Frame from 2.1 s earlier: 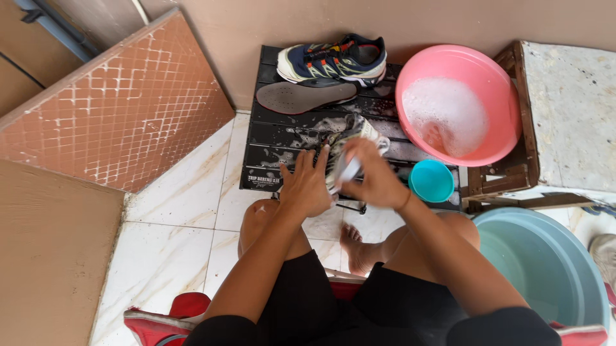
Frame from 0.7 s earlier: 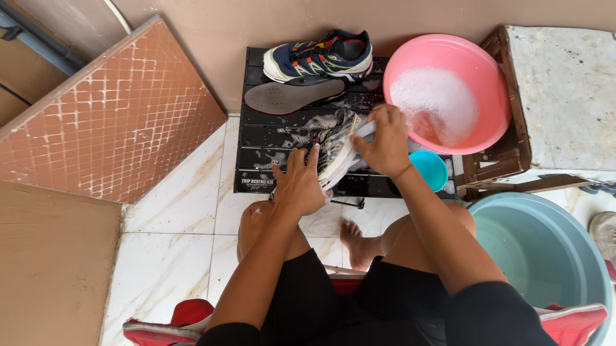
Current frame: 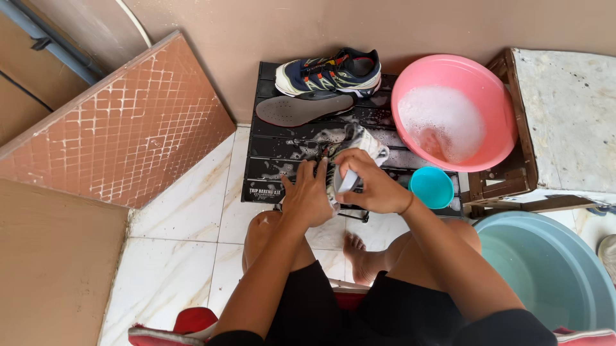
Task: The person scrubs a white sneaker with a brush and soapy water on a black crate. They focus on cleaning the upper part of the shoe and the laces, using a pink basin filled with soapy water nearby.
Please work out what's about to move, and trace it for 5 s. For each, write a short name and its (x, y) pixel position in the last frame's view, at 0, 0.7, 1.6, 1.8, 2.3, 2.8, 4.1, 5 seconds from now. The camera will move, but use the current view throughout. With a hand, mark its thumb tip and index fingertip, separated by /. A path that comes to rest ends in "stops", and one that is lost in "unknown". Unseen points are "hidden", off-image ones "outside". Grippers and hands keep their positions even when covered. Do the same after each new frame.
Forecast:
small white scrub brush: (348, 179) (374, 142) (368, 149) (366, 154) (344, 178) (351, 159) (373, 142) (352, 162)
right hand: (335, 199)/(343, 178) (362, 152)/(375, 135) (361, 154)/(359, 141) (356, 162)/(358, 139) (333, 195)/(331, 168) (341, 168)/(345, 153) (364, 153)/(373, 139) (341, 176)/(344, 153)

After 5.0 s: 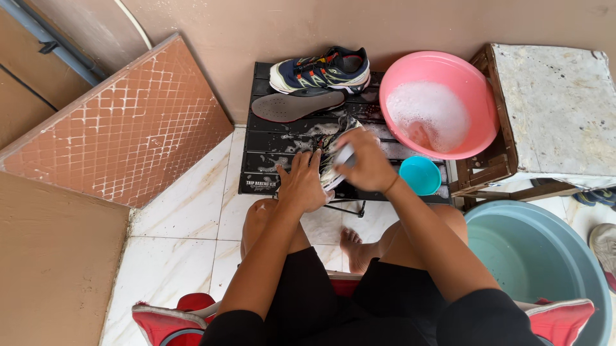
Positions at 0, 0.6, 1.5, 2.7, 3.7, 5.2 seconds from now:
small white scrub brush: (344, 155) (360, 135) (327, 173) (331, 161) (337, 150) (351, 152)
right hand: (334, 168)/(336, 146) (353, 145)/(360, 129) (318, 186)/(318, 168) (324, 171)/(326, 155) (330, 164)/(333, 148) (340, 163)/(344, 149)

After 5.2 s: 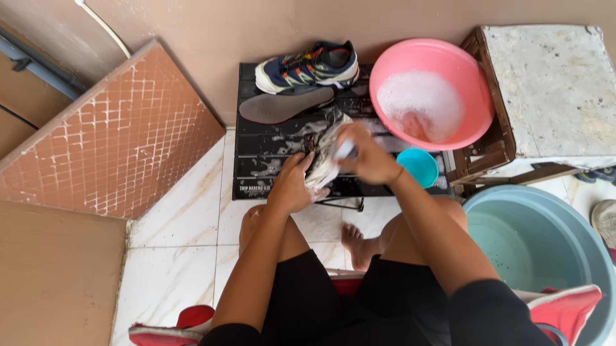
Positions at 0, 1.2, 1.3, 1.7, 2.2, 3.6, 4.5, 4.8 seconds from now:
small white scrub brush: (345, 148) (343, 144) (321, 173) (342, 140) (356, 132) (340, 128) (346, 127) (334, 146)
right hand: (334, 161)/(337, 146) (335, 154)/(345, 140) (310, 188)/(314, 170) (333, 151)/(341, 135) (347, 143)/(354, 126) (332, 141)/(338, 123) (336, 139)/(345, 126) (331, 154)/(335, 137)

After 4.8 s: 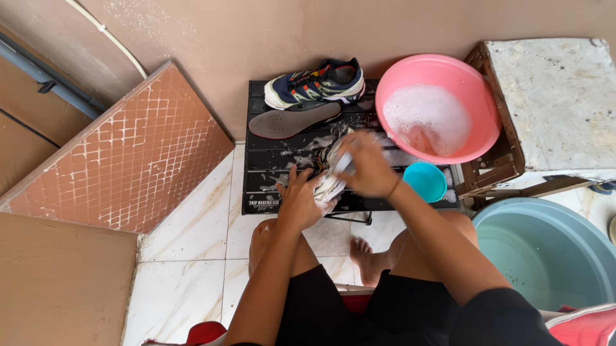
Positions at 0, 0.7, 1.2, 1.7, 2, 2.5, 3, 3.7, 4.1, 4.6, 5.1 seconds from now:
soapy navy and white sneaker: (331, 169) (333, 169) (333, 168) (339, 161) (340, 162) (335, 161) (331, 160) (338, 164) (341, 166) (344, 168) (341, 174)
small white scrub brush: (343, 163) (348, 152) (336, 169) (325, 186) (329, 182) (375, 142) (361, 159) (370, 156) (373, 156) (412, 119) (426, 123)
left hand: (332, 205)/(327, 175) (333, 203)/(327, 172) (334, 204)/(327, 175) (333, 205)/(326, 181) (331, 204)/(327, 183) (335, 200)/(312, 161) (336, 197)/(299, 167) (347, 195)/(322, 179) (343, 197)/(322, 178) (338, 191)/(325, 181) (327, 167)/(334, 157)
right hand: (340, 171)/(344, 155) (341, 163)/(342, 152) (329, 181)/(329, 166) (319, 198)/(315, 183) (322, 196)/(319, 179) (360, 148)/(377, 135) (346, 166)/(360, 151) (356, 161)/(369, 149) (358, 162)/(369, 151) (398, 127)/(418, 115) (418, 129)/(429, 122)

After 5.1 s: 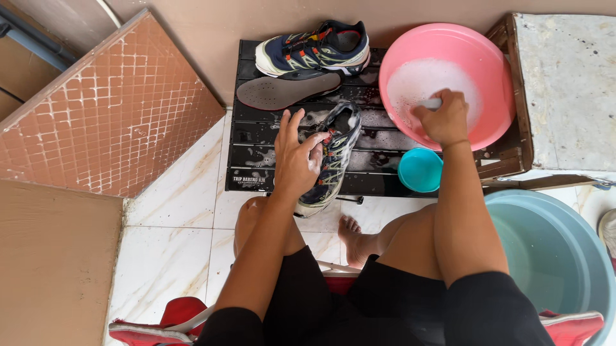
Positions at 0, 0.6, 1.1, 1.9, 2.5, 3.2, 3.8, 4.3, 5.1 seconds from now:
soapy navy and white sneaker: (331, 156) (324, 159) (327, 157) (330, 146) stops
small white scrub brush: (430, 104) (340, 151) (349, 141) (347, 134) (335, 152) (344, 148) (345, 147) (346, 141) (352, 120)
left hand: (317, 146)/(324, 136) (311, 163)/(322, 144) (316, 206)/(317, 159) (321, 207)/(321, 151) (323, 197)/(315, 146) (320, 194)/(310, 144) (322, 200)/(313, 145) stops
right hand: (420, 110)/(434, 103) (333, 159)/(338, 152) (338, 146)/(346, 141) (338, 141)/(345, 131) (328, 157)/(332, 150) (339, 157)/(340, 148) (338, 157)/(344, 146) (336, 148)/(342, 141) (346, 129)/(355, 129)

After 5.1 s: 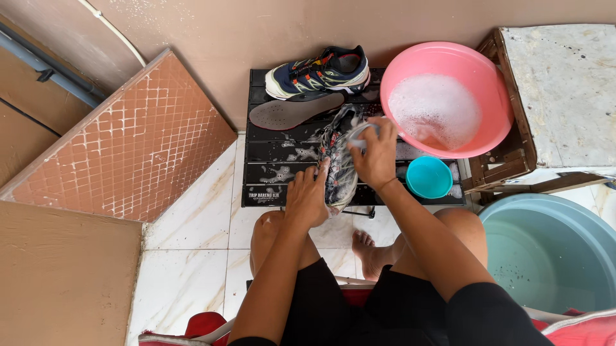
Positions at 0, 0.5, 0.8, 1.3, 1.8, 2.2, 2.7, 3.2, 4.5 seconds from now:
small white scrub brush: (358, 135) (355, 136) (347, 143) (348, 144) (356, 136) (344, 160) (340, 164) (345, 149) (344, 152)
right hand: (353, 144)/(361, 143) (349, 144)/(358, 143) (340, 149)/(349, 149) (346, 149)/(350, 148) (350, 145)/(358, 140) (338, 167)/(341, 159) (335, 172)/(338, 164) (338, 163)/(339, 162) (336, 166)/(340, 157)

